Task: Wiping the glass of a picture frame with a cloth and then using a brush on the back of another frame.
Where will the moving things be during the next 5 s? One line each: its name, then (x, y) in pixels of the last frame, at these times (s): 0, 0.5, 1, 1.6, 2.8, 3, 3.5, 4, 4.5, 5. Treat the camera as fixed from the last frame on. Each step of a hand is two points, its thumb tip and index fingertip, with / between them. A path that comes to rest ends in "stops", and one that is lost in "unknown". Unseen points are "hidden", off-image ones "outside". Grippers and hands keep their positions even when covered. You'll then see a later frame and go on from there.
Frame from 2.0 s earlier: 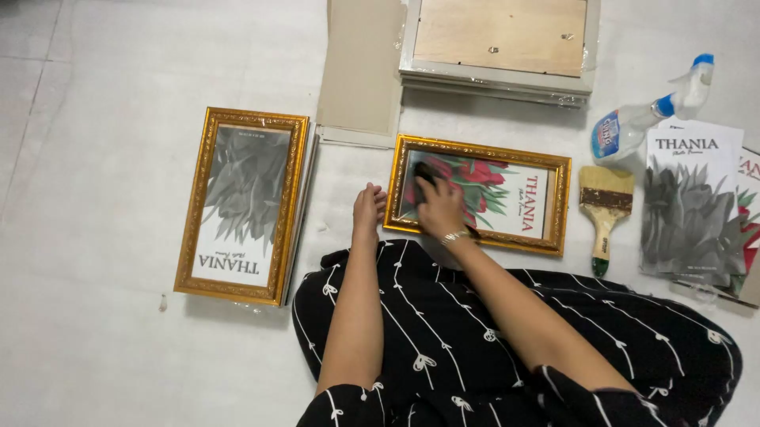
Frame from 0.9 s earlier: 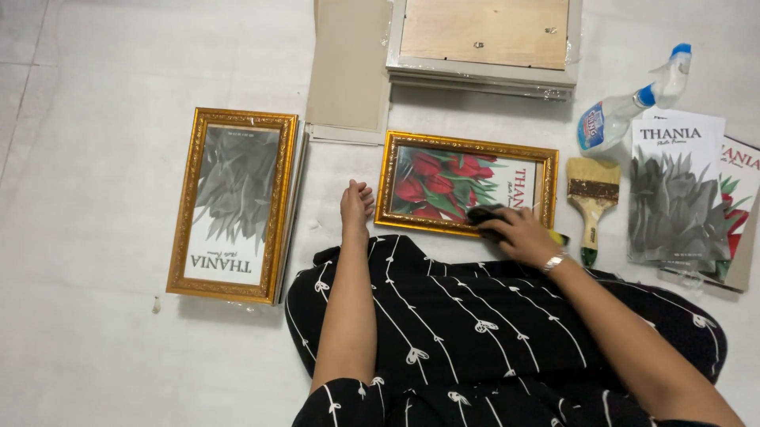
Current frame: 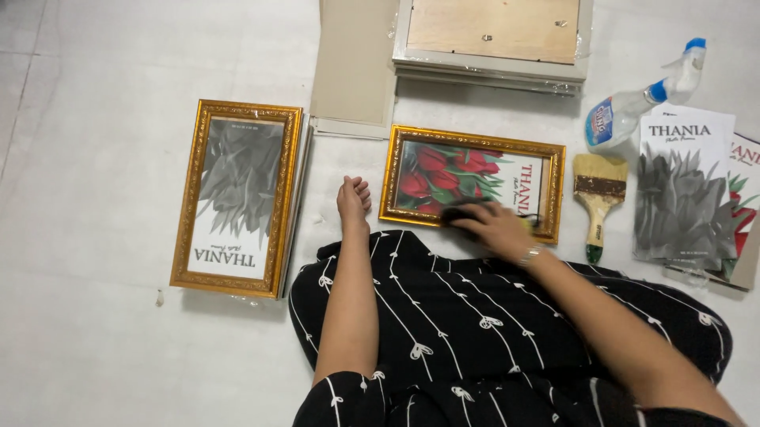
dark grey and yellow cloth: (475, 218) (516, 214) (412, 189) (545, 194) (543, 170) (549, 172) (429, 144) (445, 169) (549, 193) (418, 169)
right hand: (480, 233)/(458, 221) (520, 231)/(503, 212) (387, 203)/(380, 184) (543, 199)/(544, 174) (545, 173)/(546, 149) (545, 167)/(558, 152) (423, 161)/(424, 137) (442, 181)/(428, 158) (539, 209)/(552, 182) (407, 178)/(402, 150)

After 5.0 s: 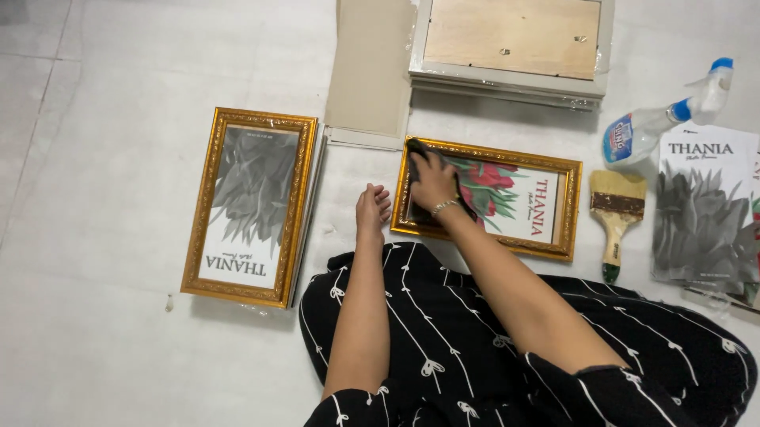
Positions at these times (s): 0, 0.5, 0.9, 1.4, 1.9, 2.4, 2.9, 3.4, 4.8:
dark grey and yellow cloth: (430, 176) (480, 205) (554, 209) (413, 180) (479, 214) (548, 235) (437, 212) (491, 224) (448, 150)
right hand: (419, 184)/(414, 156) (485, 218)/(468, 201) (552, 236)/(551, 208) (409, 197)/(408, 158) (490, 231)/(470, 205) (541, 252)/(524, 227) (406, 233)/(393, 206) (483, 238)/(460, 228) (430, 146)/(424, 134)

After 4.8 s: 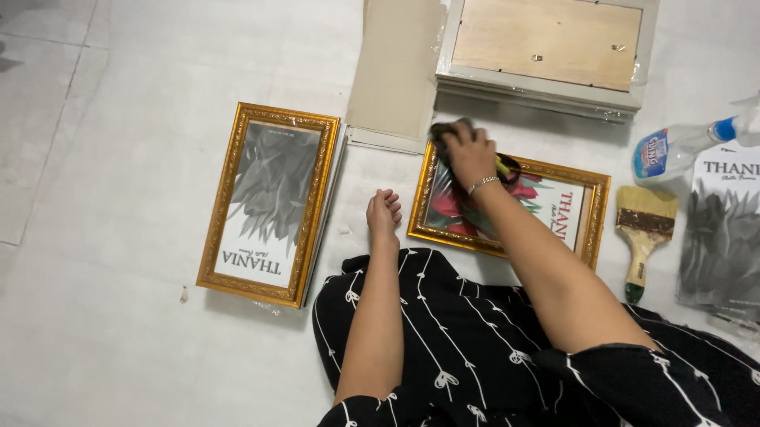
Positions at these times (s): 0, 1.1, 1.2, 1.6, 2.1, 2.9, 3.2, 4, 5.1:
dark grey and yellow cloth: (469, 154) (502, 159) (503, 158) (504, 242) (529, 170) (544, 243) (558, 185) (562, 219) (553, 193)
left hand: (380, 189)/(391, 191) (395, 189)/(397, 191) (398, 190)/(399, 192) (401, 192)/(400, 195) (423, 202)/(388, 183) (417, 196)/(386, 182) stops
right hand: (451, 149)/(445, 137) (498, 160)/(492, 140) (496, 163)/(495, 140) (508, 253)/(499, 231) (531, 169)/(528, 148) (548, 245)/(543, 220) (566, 184)/(562, 163) (570, 212)/(566, 191) (543, 193)/(548, 170)

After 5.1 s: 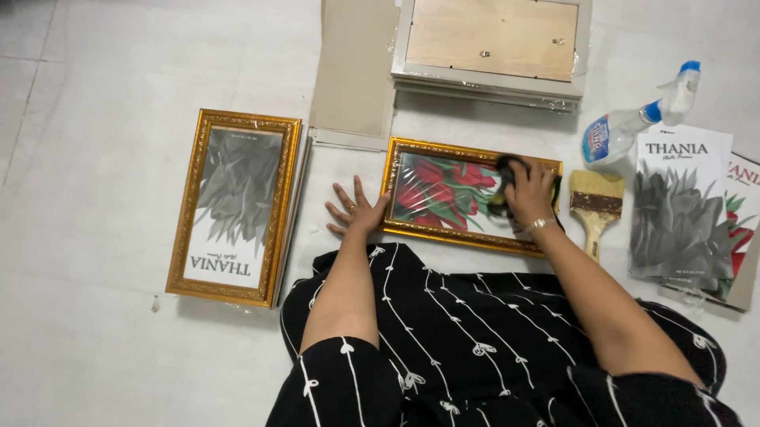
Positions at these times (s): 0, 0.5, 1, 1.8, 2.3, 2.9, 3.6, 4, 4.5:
dark grey and yellow cloth: (517, 184) (478, 223) (476, 166) (429, 192) (429, 199) (426, 159) (423, 223) (432, 208) (426, 195)
left hand: (388, 192)/(356, 179) (388, 193)/(356, 180) (388, 193)/(356, 180) (387, 193)/(356, 179) (373, 187)/(356, 180) stops
right hand: (508, 185)/(511, 162) (456, 234)/(449, 209) (471, 169)/(467, 147) (428, 201)/(415, 180) (400, 209)/(390, 188) (411, 155)/(399, 146) (402, 246)/(392, 221) (468, 179)/(454, 168) (396, 210)/(395, 186)

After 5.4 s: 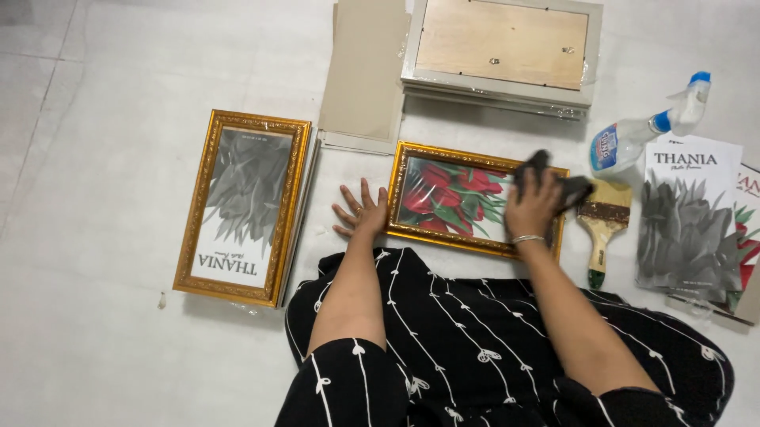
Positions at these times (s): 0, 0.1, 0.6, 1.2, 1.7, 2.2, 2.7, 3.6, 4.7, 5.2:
dark grey and yellow cloth: (549, 190) (508, 189) (417, 180) (515, 207) (412, 207) (532, 235) (417, 210) (488, 207) (426, 198) (426, 198)
gold picture frame with red tulip print: (476, 203) (476, 203) (476, 203) (476, 203) (476, 203) (476, 203) (476, 203) (476, 203) (465, 181) (460, 183)
left hand: (383, 188)/(361, 183) (383, 188)/(362, 183) (379, 187)/(361, 182) (381, 188)/(362, 183) (373, 186)/(361, 180) (375, 186)/(362, 182) (373, 185)/(360, 182) (374, 187)/(358, 181) (419, 205)/(383, 177) (395, 186)/(366, 183)
right hand: (511, 187)/(526, 169) (473, 192)/(483, 172) (398, 207)/(389, 190) (478, 218)/(479, 198) (394, 230)/(384, 216) (516, 262)/(503, 246) (392, 235)/(383, 219) (446, 214)/(451, 194) (504, 219)/(527, 201) (509, 220)/(531, 204)

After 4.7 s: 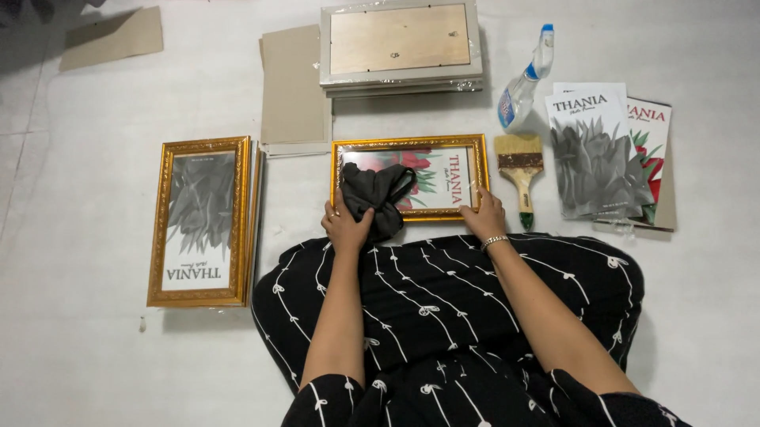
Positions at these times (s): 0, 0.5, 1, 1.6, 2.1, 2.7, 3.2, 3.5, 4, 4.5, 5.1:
dark grey and yellow cloth: (378, 197) (378, 197) (378, 197) (343, 191) (461, 184) (340, 175) (456, 165) (387, 165) (394, 179) (415, 176) (411, 191)
left hand: (374, 209)/(338, 190) (352, 197)/(328, 200) (347, 200)/(323, 205) (351, 202)/(345, 180) (481, 201)/(482, 181) (359, 178)/(347, 165) (477, 182)/(477, 163) (397, 176)/(400, 150) (408, 185)/(401, 163) (422, 192)/(428, 167) (423, 200)/(425, 184)
right hand: (458, 209)/(478, 189) (462, 208)/(481, 191) (466, 214)/(482, 196) (462, 194)/(484, 182) (485, 191)/(478, 201) (461, 193)/(479, 182) (464, 202)/(482, 186) (460, 194)/(480, 182) (460, 194)/(479, 183) (475, 183)/(487, 176) (474, 182)/(489, 174)

